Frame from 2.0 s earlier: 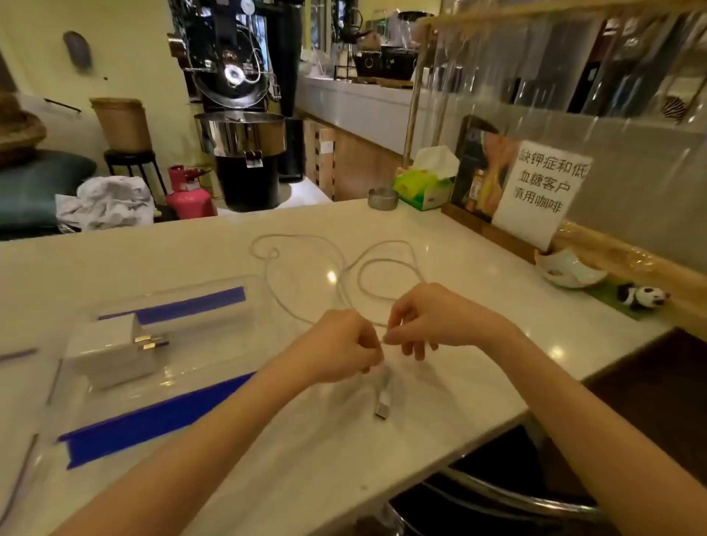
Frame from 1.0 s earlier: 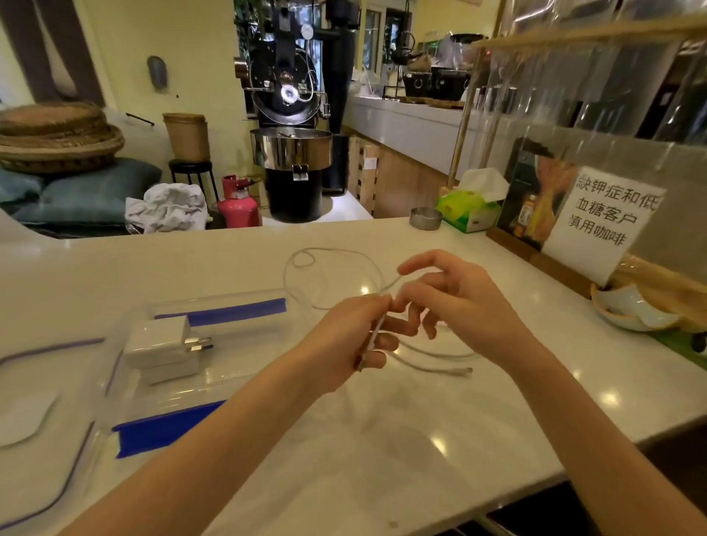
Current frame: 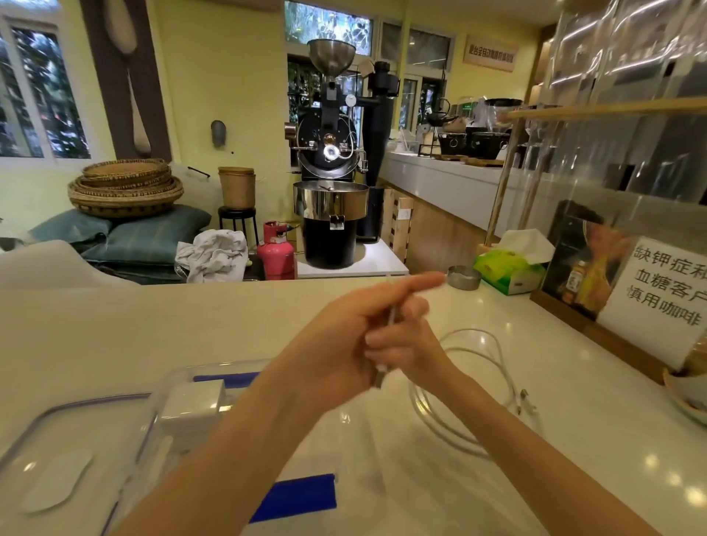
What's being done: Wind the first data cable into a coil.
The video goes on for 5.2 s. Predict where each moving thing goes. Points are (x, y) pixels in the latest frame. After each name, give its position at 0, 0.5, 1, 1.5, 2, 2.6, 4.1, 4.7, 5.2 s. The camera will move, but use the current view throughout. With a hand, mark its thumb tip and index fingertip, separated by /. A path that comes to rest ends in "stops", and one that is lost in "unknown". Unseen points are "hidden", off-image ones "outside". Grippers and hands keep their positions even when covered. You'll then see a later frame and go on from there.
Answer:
white USB data cable: (391, 326) (347, 343) (355, 341) (359, 318) (312, 310) (337, 318) (335, 316) (323, 300) (294, 307)
left hand: (411, 282)/(451, 281) (326, 270)/(358, 274) (363, 297)/(386, 317) (368, 273)/(391, 305) (274, 224)/(302, 229) (356, 288)/(371, 327) (352, 276)/(383, 321) (314, 247)/(337, 257) (304, 259)/(328, 279)
right hand: (368, 319)/(373, 322) (352, 367)/(323, 350) (365, 344)/(353, 346) (371, 277)/(360, 276) (324, 348)/(314, 344) (344, 300)/(338, 297) (353, 274)/(343, 257) (325, 336)/(314, 357) (321, 357)/(303, 356)

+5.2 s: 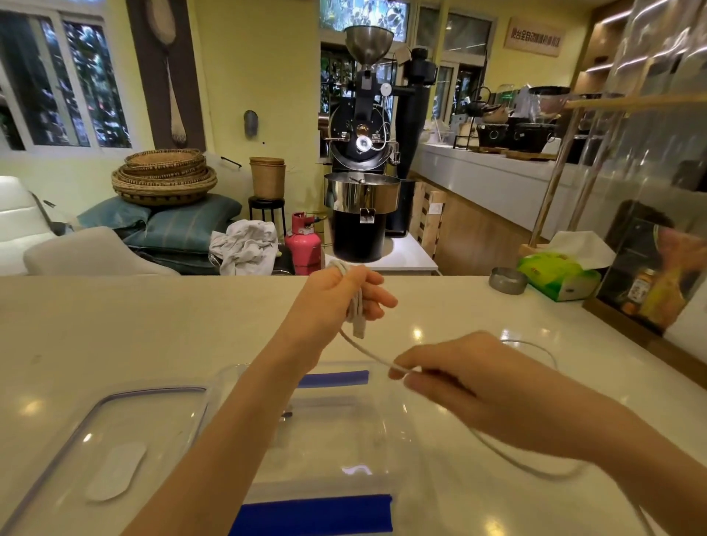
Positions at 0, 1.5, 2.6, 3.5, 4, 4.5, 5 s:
white USB data cable: (356, 315) (369, 324) (412, 307) (392, 318) (415, 330) (411, 316) (414, 304)
left hand: (364, 263)/(389, 285) (395, 280)/(409, 328) (396, 299)/(408, 299) (384, 295)/(397, 312) (405, 308)/(417, 324) (398, 294)/(417, 308) (393, 286)/(418, 298)
right hand: (390, 372)/(367, 369) (397, 333)/(386, 330) (434, 276)/(421, 305) (443, 289)/(425, 312) (420, 300)/(408, 294) (422, 305)/(434, 272) (445, 290)/(420, 309)

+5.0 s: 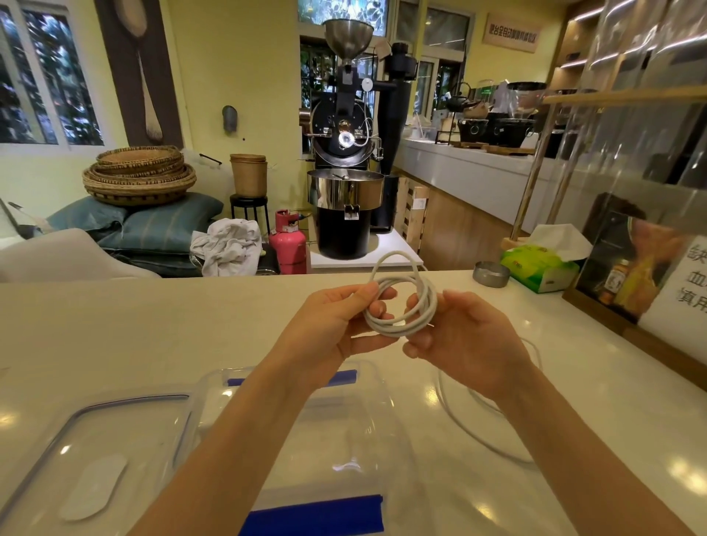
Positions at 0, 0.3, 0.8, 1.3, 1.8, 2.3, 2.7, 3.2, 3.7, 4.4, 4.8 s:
white USB data cable: (400, 302) (394, 294) (380, 295) (390, 319) (371, 319) (380, 325) (387, 333) (395, 341) (402, 323) (383, 317) (384, 311)
left hand: (379, 284)/(404, 295) (371, 279)/(398, 290) (357, 276)/(382, 289) (371, 290)/(393, 308) (359, 292)/(374, 309) (367, 303)/(380, 315) (370, 315)/(381, 324) (365, 327)/(378, 330) (382, 305)/(404, 315) (368, 301)/(378, 302) (370, 298)/(378, 293)
right hand: (430, 287)/(406, 307) (416, 313)/(398, 312) (434, 326)/(425, 334) (405, 313)/(393, 313) (383, 318)/(380, 308) (390, 312)/(386, 340) (402, 318)/(403, 345) (411, 331)/(417, 351) (420, 312)/(408, 335) (422, 345)/(404, 358) (418, 337)/(401, 336)

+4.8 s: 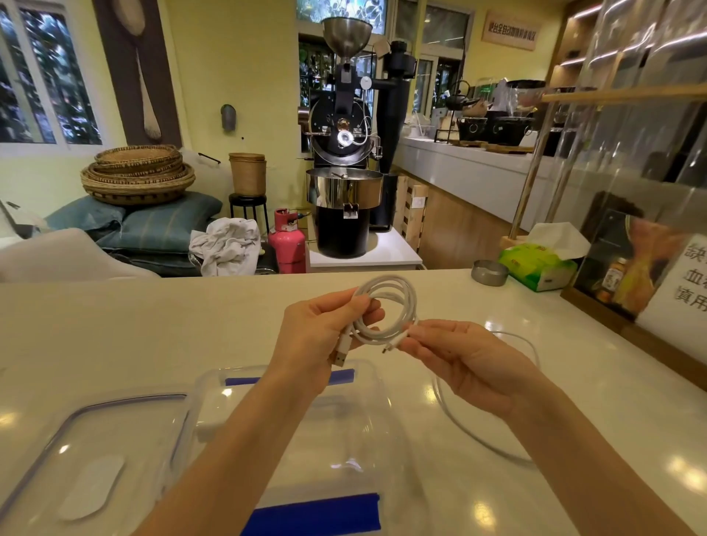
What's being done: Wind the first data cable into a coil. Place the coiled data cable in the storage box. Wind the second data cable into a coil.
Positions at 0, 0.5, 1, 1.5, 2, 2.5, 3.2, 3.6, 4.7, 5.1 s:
white USB data cable: (382, 312) (388, 312) (381, 313) (391, 315) (388, 321) (330, 386) (340, 419) (337, 419) (345, 428) (345, 428)
white USB data cable: (489, 400) (489, 400) (489, 400) (489, 400) (489, 400) (489, 400) (489, 400) (489, 400) (489, 400) (522, 389)
left hand: (368, 298)/(376, 294) (388, 305)/(383, 302) (383, 302)/(376, 300) (384, 318)/(384, 306) (376, 317)/(378, 307) (316, 381)/(324, 380) (325, 409)/(326, 409) (326, 404)/(320, 398) (540, 415)/(533, 414) (571, 424)/(547, 432)
right hand: (415, 337)/(399, 336) (404, 315)/(397, 314) (394, 311)/(402, 318) (391, 317)/(401, 304) (394, 321)/(398, 312) (342, 370)/(352, 378) (360, 343)/(359, 349) (368, 348)/(366, 353) (550, 404)/(563, 419) (552, 415)/(560, 424)

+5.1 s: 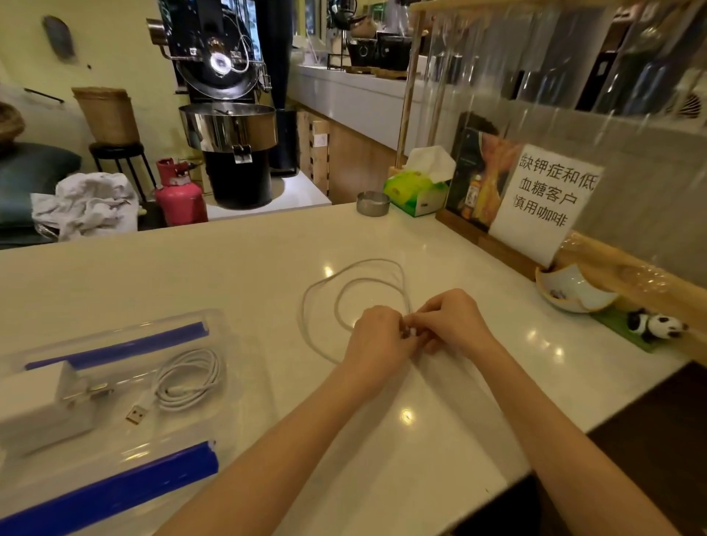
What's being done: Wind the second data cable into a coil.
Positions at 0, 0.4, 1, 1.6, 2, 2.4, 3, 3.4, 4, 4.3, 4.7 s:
white USB data cable: (357, 307) (354, 303) (323, 297) (258, 304) (291, 318) (314, 334) (286, 341) (294, 334) (268, 332) (219, 302) (249, 325)
left hand: (417, 330)/(402, 341) (401, 303)/(409, 308) (221, 188)/(270, 183) (147, 192)/(189, 186) (203, 247)/(247, 274) (187, 225)/(230, 239) (155, 187)/(209, 188) (236, 253)/(286, 277) (194, 211)/(254, 221) (171, 187)/(227, 198) (249, 261)/(285, 295)
right hand: (408, 325)/(415, 332) (395, 280)/(394, 276) (261, 298)/(254, 332) (212, 313)/(218, 360) (251, 283)/(260, 294) (190, 230)/(185, 245) (235, 301)/(225, 293) (250, 251)/(264, 264) (206, 309)/(208, 281) (221, 316)/(218, 298) (257, 270)/(259, 290)

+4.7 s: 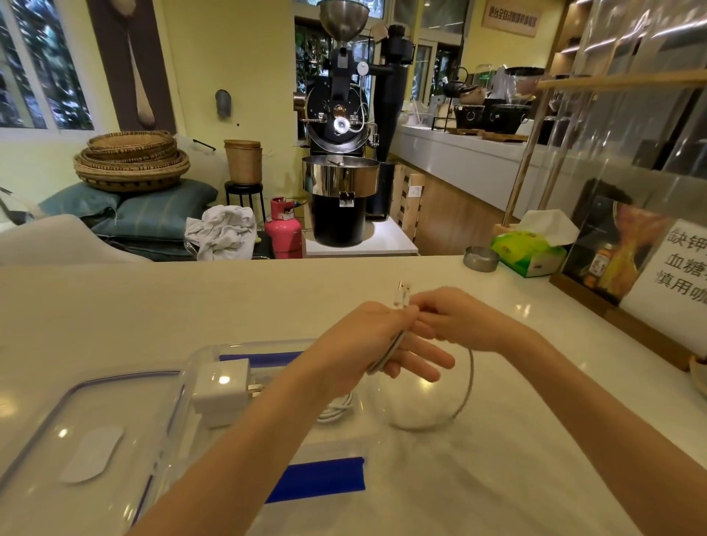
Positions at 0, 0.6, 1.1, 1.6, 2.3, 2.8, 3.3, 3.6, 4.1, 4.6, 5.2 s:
white USB data cable: (409, 359) (373, 307) (375, 302) (391, 325) (347, 299) (365, 294) (372, 317) (365, 321) (362, 336) (366, 332) (382, 307)
left hand: (416, 303)/(438, 338) (363, 263)/(399, 274) (380, 249)/(421, 269) (400, 297)/(425, 321) (331, 254)/(378, 256) (367, 257)/(415, 280) (375, 292)/(405, 332) (363, 287)/(387, 325) (354, 292)/(353, 326) (355, 288)/(371, 313) (335, 282)/(351, 278)
right hand: (403, 310)/(402, 328) (368, 323)/(374, 329) (380, 343)/(375, 349) (393, 299)/(403, 301) (358, 353)/(347, 329) (384, 327)/(388, 345) (390, 293)/(377, 292) (381, 315)/(360, 288) (373, 312)/(360, 282) (376, 306)/(365, 313) (399, 289)/(391, 305)

